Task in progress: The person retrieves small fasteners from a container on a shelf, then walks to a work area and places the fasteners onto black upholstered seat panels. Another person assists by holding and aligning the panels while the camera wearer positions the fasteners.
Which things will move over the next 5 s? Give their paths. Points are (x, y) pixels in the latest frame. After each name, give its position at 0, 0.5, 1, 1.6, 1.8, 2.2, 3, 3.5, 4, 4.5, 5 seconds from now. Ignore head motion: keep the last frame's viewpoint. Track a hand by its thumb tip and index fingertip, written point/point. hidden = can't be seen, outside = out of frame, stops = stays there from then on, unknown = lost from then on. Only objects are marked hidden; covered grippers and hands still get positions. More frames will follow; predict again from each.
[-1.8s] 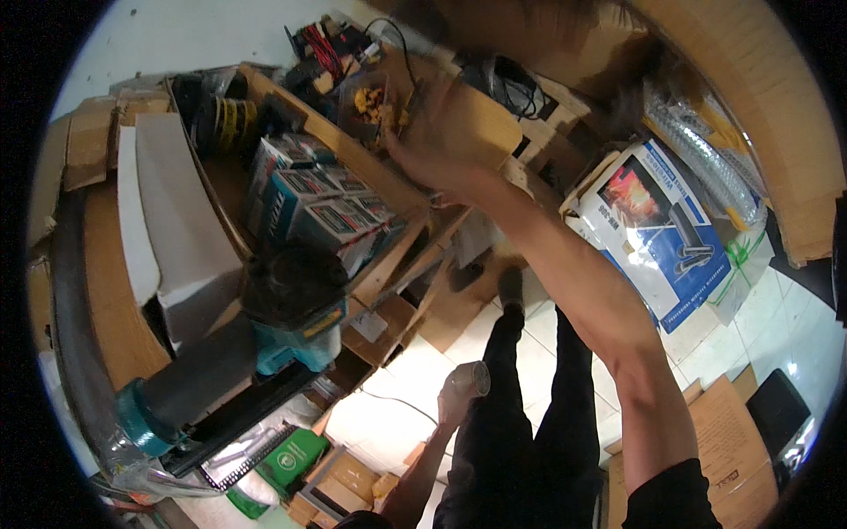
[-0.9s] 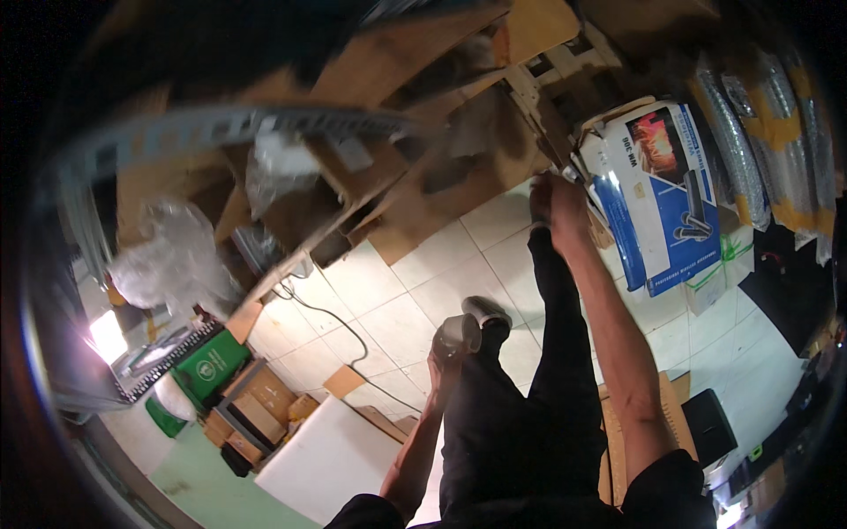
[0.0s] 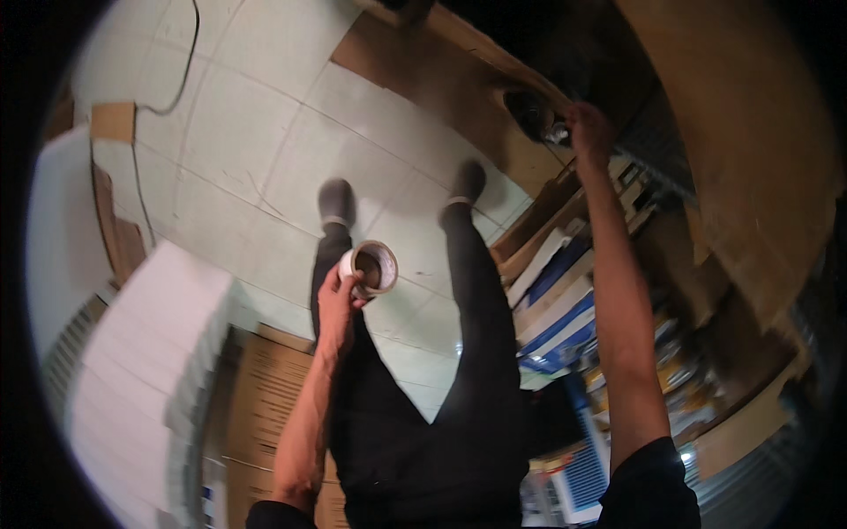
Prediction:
white tape-roll cup: (369, 268) (419, 251) (419, 242) (426, 245) (428, 244) (430, 244) (425, 241) (432, 240) (435, 233) (436, 230) (432, 223)
left hand: (359, 274)/(356, 261) (413, 257)/(404, 246) (409, 247)/(405, 236) (418, 250)/(410, 241) (420, 248)/(412, 239) (424, 246)/(414, 238) (418, 246)/(410, 236) (424, 245)/(416, 234) (429, 238)/(420, 226) (428, 235)/(420, 222) (422, 228)/(413, 217)
right hand: (570, 108)/(567, 110) (579, 69)/(583, 62) (598, 74)/(596, 65) (590, 74)/(591, 71) (588, 76)/(591, 75) (581, 79)/(585, 72) (598, 71)/(606, 67) (589, 80)/(590, 91) (593, 79)/(590, 75) (593, 67)/(595, 59) (594, 66)/(597, 59)

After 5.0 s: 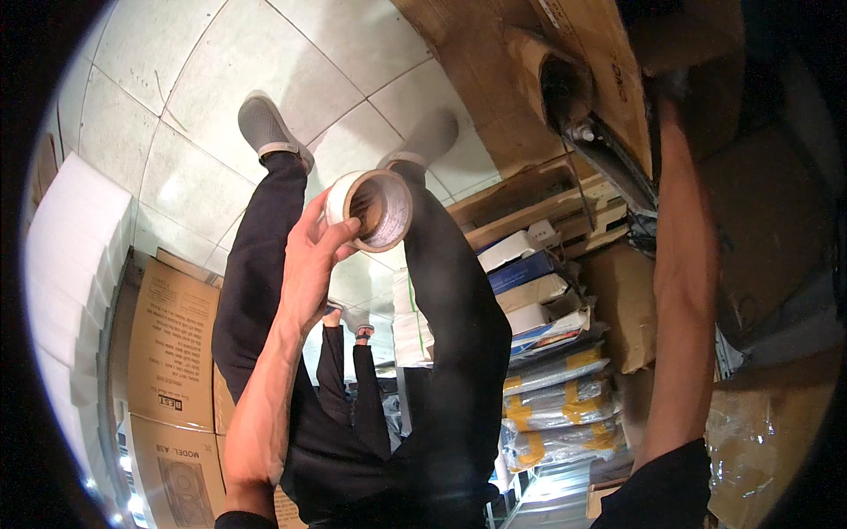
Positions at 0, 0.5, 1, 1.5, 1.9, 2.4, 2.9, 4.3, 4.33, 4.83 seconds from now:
white tape-roll cup: (371, 210) (377, 205) (383, 203) (381, 205) (382, 207) (383, 207) (385, 207) (589, 164) (589, 165) (569, 163)
handful of black screws: hidden hidden hidden hidden hidden hidden hidden (634, 183) (628, 184) (600, 178)
left hand: (352, 222)/(344, 189) (361, 217)/(353, 182) (363, 216)/(359, 182) (363, 218)/(357, 184) (359, 220)/(358, 189) (362, 218)/(360, 188) (364, 217)/(365, 187) (588, 178)/(568, 135) (589, 185)/(568, 140) (565, 190)/(553, 132)
right hand: (653, 76)/(658, 69) (649, 80)/(655, 74) (647, 80)/(653, 75) (655, 77)/(656, 74) (664, 81)/(654, 72) (662, 78)/(652, 69) (673, 80)/(663, 71) (650, 156)/(630, 151) (633, 162)/(613, 158) (596, 181)/(598, 160)

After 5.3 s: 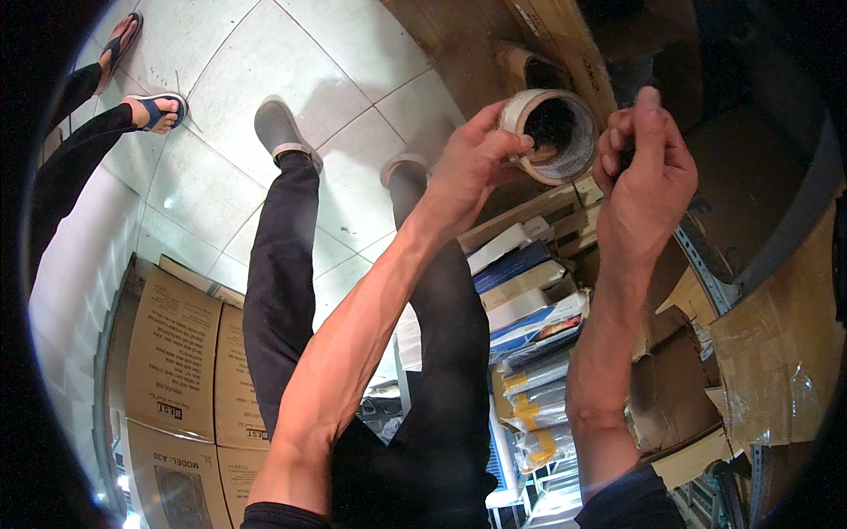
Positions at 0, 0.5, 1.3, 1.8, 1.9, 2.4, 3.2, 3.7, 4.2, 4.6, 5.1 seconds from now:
white tape-roll cup: (548, 135) (550, 126) (541, 112) (462, 119) (450, 119) (448, 116) (453, 113) (453, 109) (460, 107) (456, 107) (451, 121)
handful of black screws: (549, 127) (546, 121) (536, 105) (456, 111) (445, 111) (444, 107) (448, 106) (449, 102) (456, 99) (451, 100) (451, 114)
left hand: (528, 139)/(533, 108) (528, 129)/(534, 96) (501, 105)/(521, 89) (423, 119)/(442, 100) (413, 115)/(431, 99) (414, 116)/(431, 96) (417, 114)/(435, 94) (420, 110)/(436, 90) (425, 107)/(442, 88) (421, 109)/(436, 86) (414, 124)/(427, 102)
right hand: (645, 100)/(606, 134) (636, 133)/(566, 131) (653, 90)/(651, 82) (626, 80)/(621, 74) (625, 82)/(619, 75) (621, 80)/(616, 75) (617, 76)/(612, 73) (617, 76)/(613, 75) (618, 77)/(614, 76) (623, 78)/(619, 77) (626, 75)/(621, 73)

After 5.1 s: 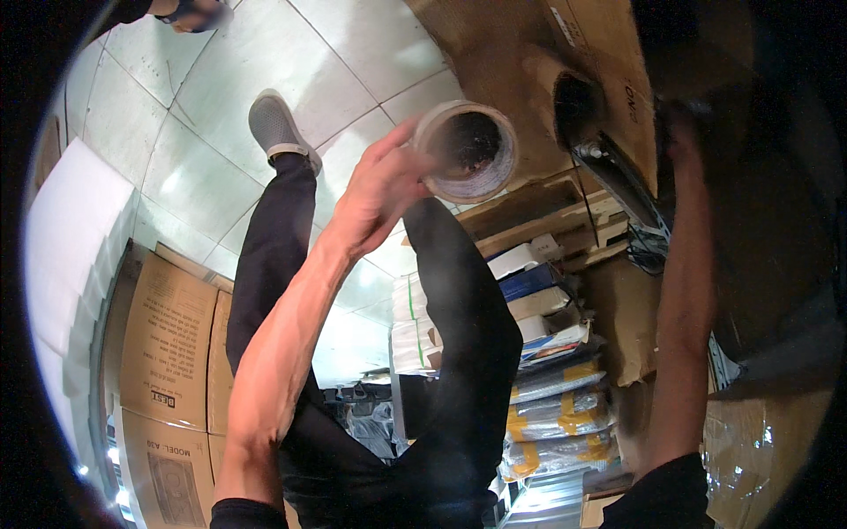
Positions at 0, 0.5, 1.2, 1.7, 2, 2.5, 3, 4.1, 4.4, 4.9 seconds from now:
white tape-roll cup: (464, 151) (466, 160) (471, 162) (467, 164) (472, 171) (473, 168) (475, 168) (592, 185) (610, 220) (627, 279)
handful of black screws: (466, 142) (463, 152) (468, 154) (466, 156) (470, 162) (472, 160) (473, 159) (594, 179) hidden hidden
handful of black screws: hidden hidden hidden hidden hidden hidden hidden (666, 232) (642, 257) (635, 350)
left hand: (420, 155)/(439, 121) (423, 164)/(445, 128) (429, 167)/(448, 130) (426, 167)/(447, 130) (428, 172)/(449, 134) (431, 173)/(452, 134) (432, 174)/(454, 133) (571, 190)/(576, 148) (606, 263)/(597, 182) (589, 336)/(599, 207)
right hand: (660, 97)/(654, 94) (675, 106)/(669, 101) (679, 103)/(675, 91) (682, 102)/(675, 92) (680, 96)/(677, 85) (692, 109)/(686, 99) (692, 105)/(687, 93) (703, 220)/(684, 202) (639, 232)/(640, 214) (640, 384)/(668, 316)

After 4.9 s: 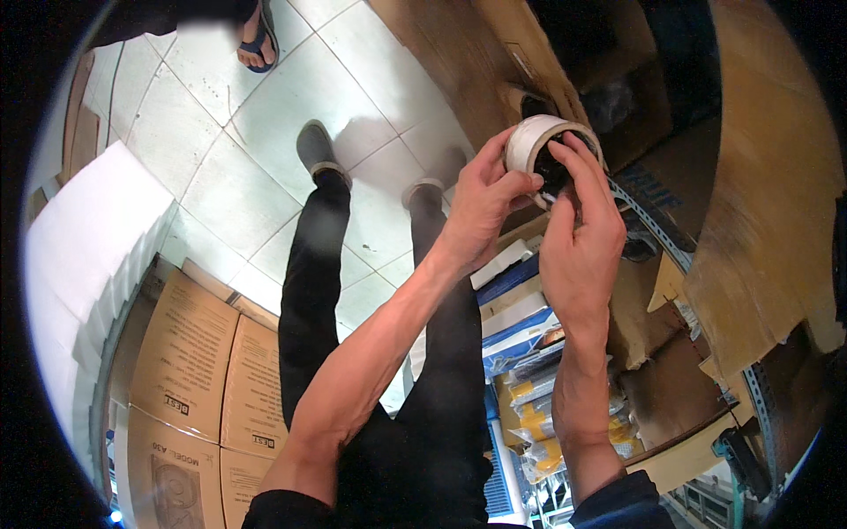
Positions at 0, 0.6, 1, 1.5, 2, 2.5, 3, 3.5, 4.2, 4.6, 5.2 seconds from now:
white tape-roll cup: (551, 156) (578, 218) (572, 274) hidden hidden hidden hidden hidden hidden hidden hidden
left hand: (536, 178)/(530, 133) (530, 255)/(521, 149) (505, 300)/(494, 170) unknown
right hand: (571, 191)/(563, 147) (659, 295)/(669, 252) (579, 330)/(578, 304) (510, 344)/(498, 344) (539, 323)/(525, 320) (504, 310)/(490, 315) (539, 275)/(529, 269) (493, 324)/(482, 324) (487, 314)/(484, 318) (466, 307)/(458, 302) (351, 365)/(343, 350)

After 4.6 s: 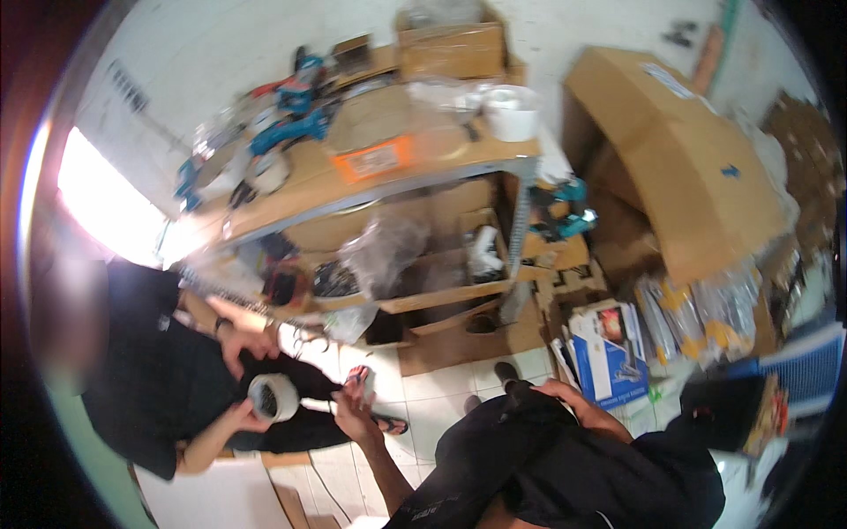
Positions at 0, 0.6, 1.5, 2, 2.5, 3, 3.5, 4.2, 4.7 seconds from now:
left hand: (334, 394)/(348, 384) (483, 430)/(477, 406) (632, 501)/(643, 480) (720, 495)/(727, 486) (738, 504)/(742, 494) (765, 485)/(768, 478) unknown
right hand: (525, 391)/(541, 393) (538, 463)/(537, 466) outside outside outside outside (734, 508)/(729, 513) (784, 454)/(780, 457) (801, 412)/(798, 417)

